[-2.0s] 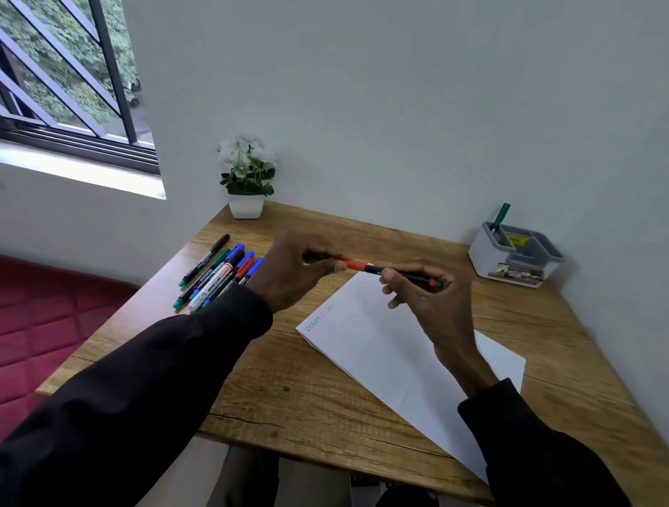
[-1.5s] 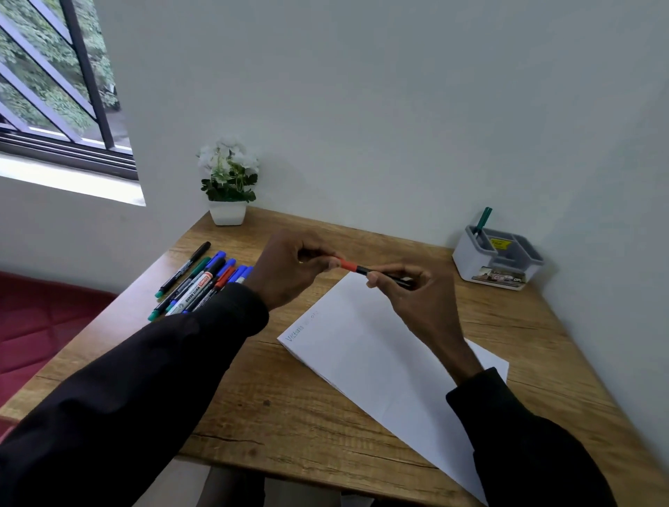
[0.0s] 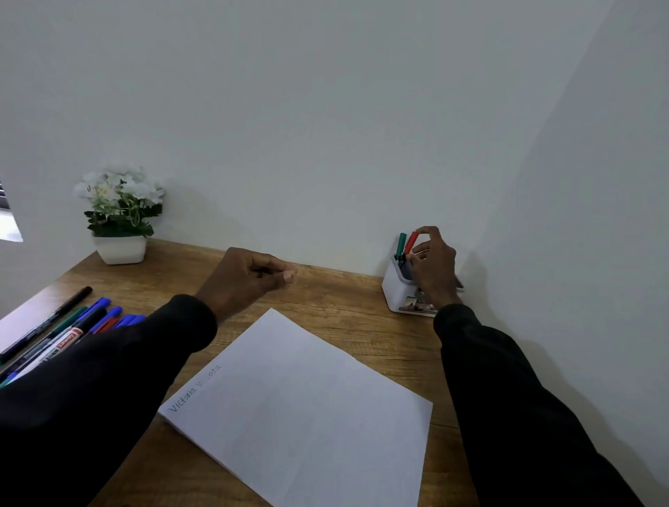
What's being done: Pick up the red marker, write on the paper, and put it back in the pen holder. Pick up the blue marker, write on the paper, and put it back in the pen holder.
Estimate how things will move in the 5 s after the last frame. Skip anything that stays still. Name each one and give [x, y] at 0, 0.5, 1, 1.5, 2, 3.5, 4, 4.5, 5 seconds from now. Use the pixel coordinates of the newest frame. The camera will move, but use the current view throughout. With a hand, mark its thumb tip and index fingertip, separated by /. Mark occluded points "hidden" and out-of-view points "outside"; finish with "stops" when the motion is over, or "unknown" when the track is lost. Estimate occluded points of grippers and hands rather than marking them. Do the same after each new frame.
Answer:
thick blue marker with black and white barrel: [136, 320] [136, 320] [136, 320] [136, 320] [157, 360] [288, 301] [314, 302] [296, 326] [298, 335]
thick blue marker cap: [137, 319] [137, 319] [137, 319] [137, 319] hidden [229, 305] [208, 312] [221, 319] [220, 323]
left hand: [294, 276]/[296, 270] [266, 283]/[269, 276] [154, 307]/[160, 297] [60, 330]/[69, 310] [62, 334]/[70, 315] [208, 312]/[220, 295] [194, 321]/[197, 305] [210, 325]/[210, 309] [208, 327]/[213, 314]
right hand: [412, 256]/[418, 235] [399, 252]/[400, 241] [249, 318]/[245, 314] [141, 348]/[129, 339] [146, 350]/[117, 346] [252, 292]/[221, 314] [272, 294]/[257, 305] [246, 333]/[242, 338] [248, 339]/[247, 340]

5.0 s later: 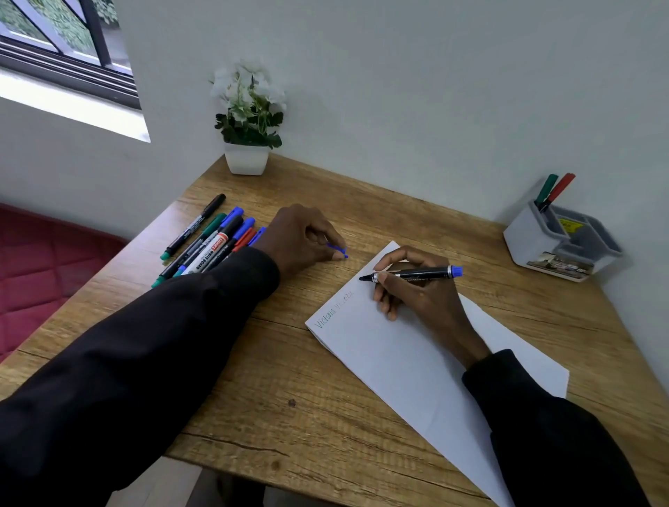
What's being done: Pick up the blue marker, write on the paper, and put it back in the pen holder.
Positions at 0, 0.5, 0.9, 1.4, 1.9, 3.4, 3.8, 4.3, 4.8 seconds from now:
thick blue marker with black and white barrel: [412, 274] [405, 280] [397, 278] [395, 278] [399, 278] [403, 273] stops
left hand: [342, 253]/[346, 240] [347, 281]/[359, 270] [347, 280]/[359, 270] [347, 279]/[359, 270] [346, 279]/[357, 268] [348, 281]/[357, 272] [348, 281]/[357, 271] [348, 281]/[357, 271] [350, 282]/[363, 270]
right hand: [380, 271]/[380, 273] [376, 275]/[376, 282] [370, 278]/[370, 284] [367, 280]/[370, 287] [371, 283]/[373, 289] [376, 273]/[378, 283] stops

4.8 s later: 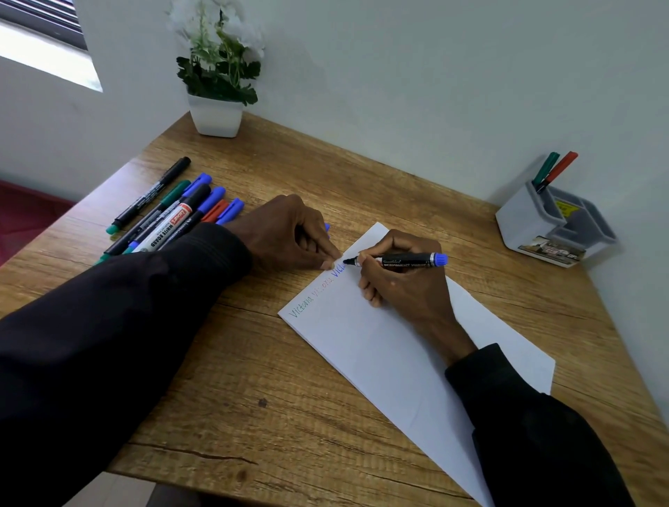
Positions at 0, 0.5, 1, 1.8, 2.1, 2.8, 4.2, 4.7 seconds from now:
thick blue marker with black and white barrel: [396, 260] [396, 258] [399, 257] [424, 242] [437, 227] [461, 269] [581, 207] [607, 172]
thick blue marker cap: [326, 227] [326, 227] [327, 226] [330, 229] [319, 229] [378, 245] [623, 165] [637, 147]
left hand: [332, 265]/[347, 252] [331, 264]/[344, 252] [331, 263]/[345, 253] [331, 256]/[342, 244] [315, 231]/[324, 210] [354, 244]/[365, 219] [502, 185]/[497, 169] [482, 186]/[476, 172]
right hand: [365, 253]/[369, 264] [367, 252]/[371, 262] [370, 250]/[371, 260] [389, 235]/[386, 241] [426, 211]/[394, 212] [442, 255]/[430, 242] [544, 204]/[607, 147] [584, 175]/[628, 132]

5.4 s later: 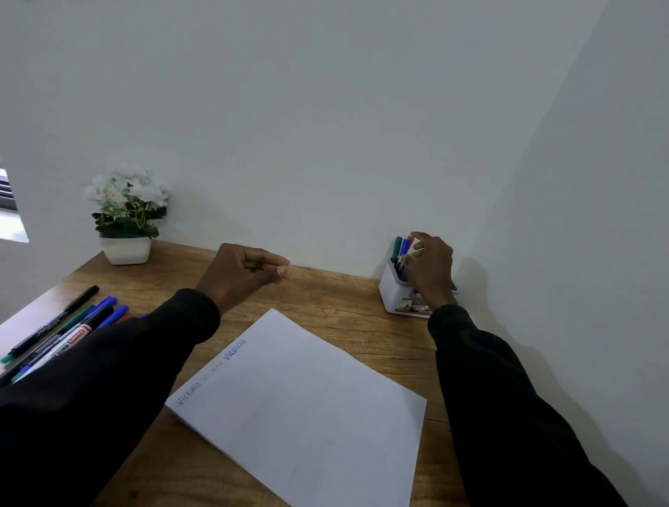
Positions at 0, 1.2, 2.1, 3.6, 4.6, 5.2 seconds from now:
slim blue marker with black barrel and teal end: [134, 333] [134, 333] [235, 310] [308, 307] [300, 321] [297, 324]
slim blue marker cap: [141, 322] [141, 322] hidden [244, 311] stops
left hand: [289, 272]/[287, 264] [37, 328]/[42, 312] [146, 318]/[148, 305] [227, 308]/[223, 301] [235, 337]/[242, 328] [236, 339]/[236, 329]
right hand: [407, 257]/[414, 237] [141, 331]/[129, 324] [226, 312]/[215, 313] [272, 315]/[269, 321] [263, 325]/[263, 332] [258, 327]/[260, 335]

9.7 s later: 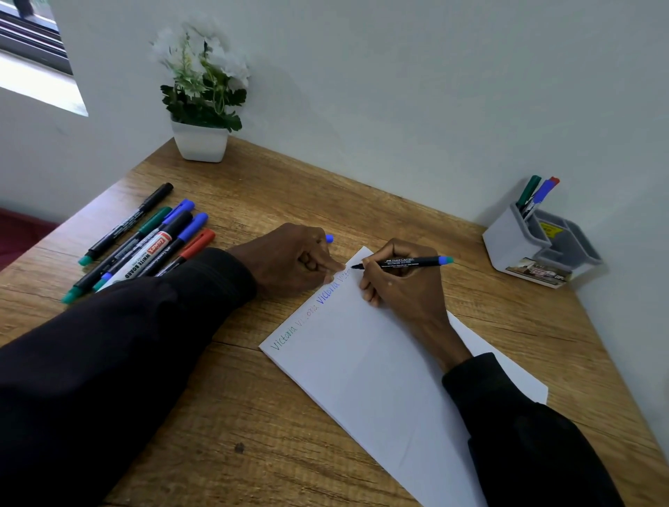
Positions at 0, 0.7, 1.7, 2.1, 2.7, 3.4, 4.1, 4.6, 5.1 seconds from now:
slim blue marker with black barrel and teal end: [403, 263] [404, 263] [412, 261] [424, 254] [404, 241] [384, 239] [408, 221] [569, 210] [546, 205]
slim blue marker cap: [329, 238] [329, 240] [329, 241] [327, 241] [323, 224] [329, 225] [377, 214] [597, 184] [559, 189]
left hand: [331, 275]/[348, 267] [331, 276]/[349, 278] [330, 278]/[345, 265] [320, 240]/[329, 222] [313, 227]/[317, 212] [320, 228]/[325, 209] [373, 219]/[373, 206] [457, 202]/[451, 193] [426, 208]/[424, 199]
right hand: [370, 260]/[371, 271] [373, 262]/[370, 271] [378, 263]/[380, 270] [391, 242]/[384, 246] [400, 232]/[390, 229] [388, 233]/[386, 236] [410, 225]/[416, 228] [564, 210]/[626, 158] [540, 204]/[566, 178]

